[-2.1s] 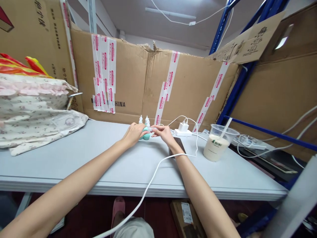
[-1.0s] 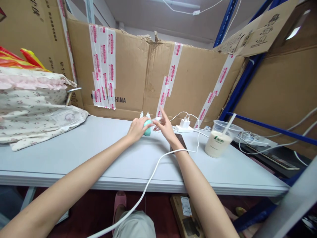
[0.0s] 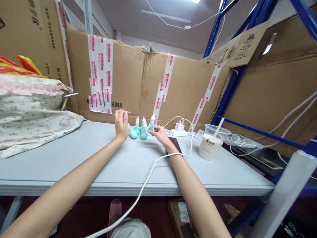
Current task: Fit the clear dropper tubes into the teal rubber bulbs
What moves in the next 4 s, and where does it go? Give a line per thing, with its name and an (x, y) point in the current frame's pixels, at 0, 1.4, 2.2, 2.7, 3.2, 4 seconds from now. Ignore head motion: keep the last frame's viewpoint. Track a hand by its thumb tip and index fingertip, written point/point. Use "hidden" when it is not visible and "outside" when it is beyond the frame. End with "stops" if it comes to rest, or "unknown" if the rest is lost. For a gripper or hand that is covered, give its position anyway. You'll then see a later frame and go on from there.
teal bulb dropper bottle: (151, 128) hidden hidden (150, 137) stops
left hand: (126, 114)/(130, 114) (134, 125)/(135, 123) (134, 126)/(138, 123) (133, 134)/(140, 129) (135, 132)/(139, 131) (135, 132)/(137, 131)
right hand: (146, 131)/(146, 130) (140, 142)/(141, 136) (140, 142)/(144, 137) (153, 139)/(156, 141) (147, 132)/(148, 128) (157, 136)/(155, 137)

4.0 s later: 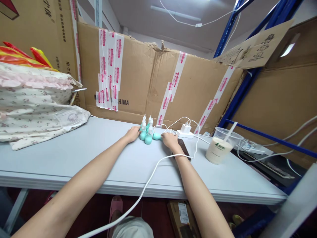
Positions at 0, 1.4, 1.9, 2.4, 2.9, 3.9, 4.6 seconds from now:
teal bulb dropper bottle: (157, 136) (153, 132) (152, 131) (152, 132) hidden hidden hidden
left hand: (141, 131)/(143, 130) (143, 135)/(141, 131) (144, 135)/(142, 131) (136, 121)/(135, 125) (135, 122)/(133, 126) (154, 131)/(150, 135) (154, 135)/(151, 133)
right hand: (164, 137)/(161, 137) (153, 137)/(153, 133) (152, 138)/(152, 133) (167, 130)/(164, 128) (150, 132)/(151, 126) (156, 125)/(155, 122) (172, 118)/(161, 120)

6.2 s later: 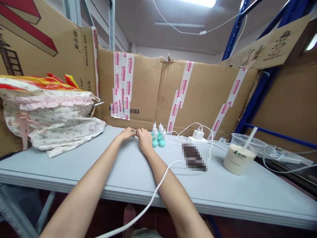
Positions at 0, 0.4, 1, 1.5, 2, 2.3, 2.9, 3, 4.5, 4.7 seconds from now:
teal bulb dropper bottle: (126, 134) (124, 140) (122, 142) (121, 140) (123, 141) (123, 139) (118, 127) (120, 128) (122, 133) (121, 134)
left hand: (139, 135)/(136, 136) (131, 137)/(131, 140) (129, 142)/(130, 142) (128, 139)/(129, 138) (129, 143)/(130, 143) (129, 139)/(131, 138) (121, 128)/(121, 125) (123, 129)/(123, 128) (126, 131)/(125, 129) (125, 134)/(124, 131)
right hand: (138, 135)/(137, 134) (132, 135)/(133, 136) (129, 139)/(131, 139) (136, 132)/(134, 132) (130, 141)/(130, 141) (131, 135)/(131, 136) (135, 137)/(134, 136) (136, 138)/(135, 137) (132, 137)/(129, 133) (130, 135)/(130, 129)

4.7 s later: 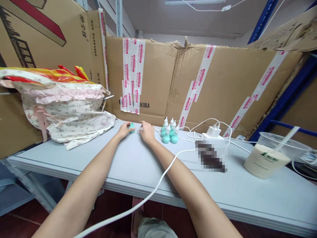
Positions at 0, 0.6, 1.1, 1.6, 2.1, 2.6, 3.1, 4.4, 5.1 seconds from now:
left hand: (136, 129)/(134, 125) (137, 127)/(133, 121) (137, 128)/(134, 123) (140, 130)/(144, 129) (138, 130)/(141, 129) (137, 127)/(137, 118) (133, 122)/(129, 120) (132, 122)/(130, 123) (132, 123)/(130, 122)
right hand: (141, 130)/(140, 123) (146, 133)/(144, 134) (148, 129)/(146, 129) (154, 130)/(152, 131) (153, 129)/(150, 128) (144, 132)/(145, 131) (142, 131)/(142, 131) (148, 131)/(145, 128) (148, 132)/(148, 128)

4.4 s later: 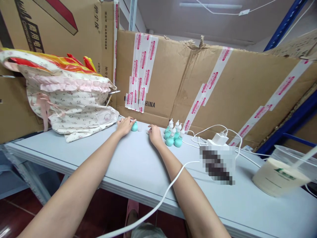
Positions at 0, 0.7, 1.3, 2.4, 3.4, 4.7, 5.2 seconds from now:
teal bulb dropper bottle: (169, 140) (169, 140) (169, 140) (169, 140) (169, 140) (169, 140) (156, 136)
right hand: (151, 132)/(148, 127) (151, 132)/(151, 128) (145, 132)/(145, 132) (151, 132)/(150, 131) (151, 132)/(150, 130) (177, 128)/(173, 130) (166, 133)/(161, 132)

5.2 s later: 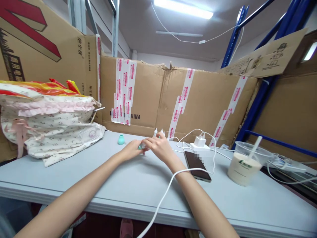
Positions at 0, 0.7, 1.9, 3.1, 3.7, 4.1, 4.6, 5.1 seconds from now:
teal bulb dropper bottle: (142, 146) (138, 142) hidden (128, 143) (126, 139) (129, 142) (126, 141) (116, 129)
left hand: (149, 150)/(148, 149) (147, 142)/(146, 137) unknown
right hand: (147, 143)/(144, 143) (149, 138)/(144, 133) (137, 143)/(137, 144) (134, 137)/(134, 138) (133, 135)/(132, 134) (136, 136)/(135, 137) (149, 125)/(146, 125) (129, 141)/(127, 141)

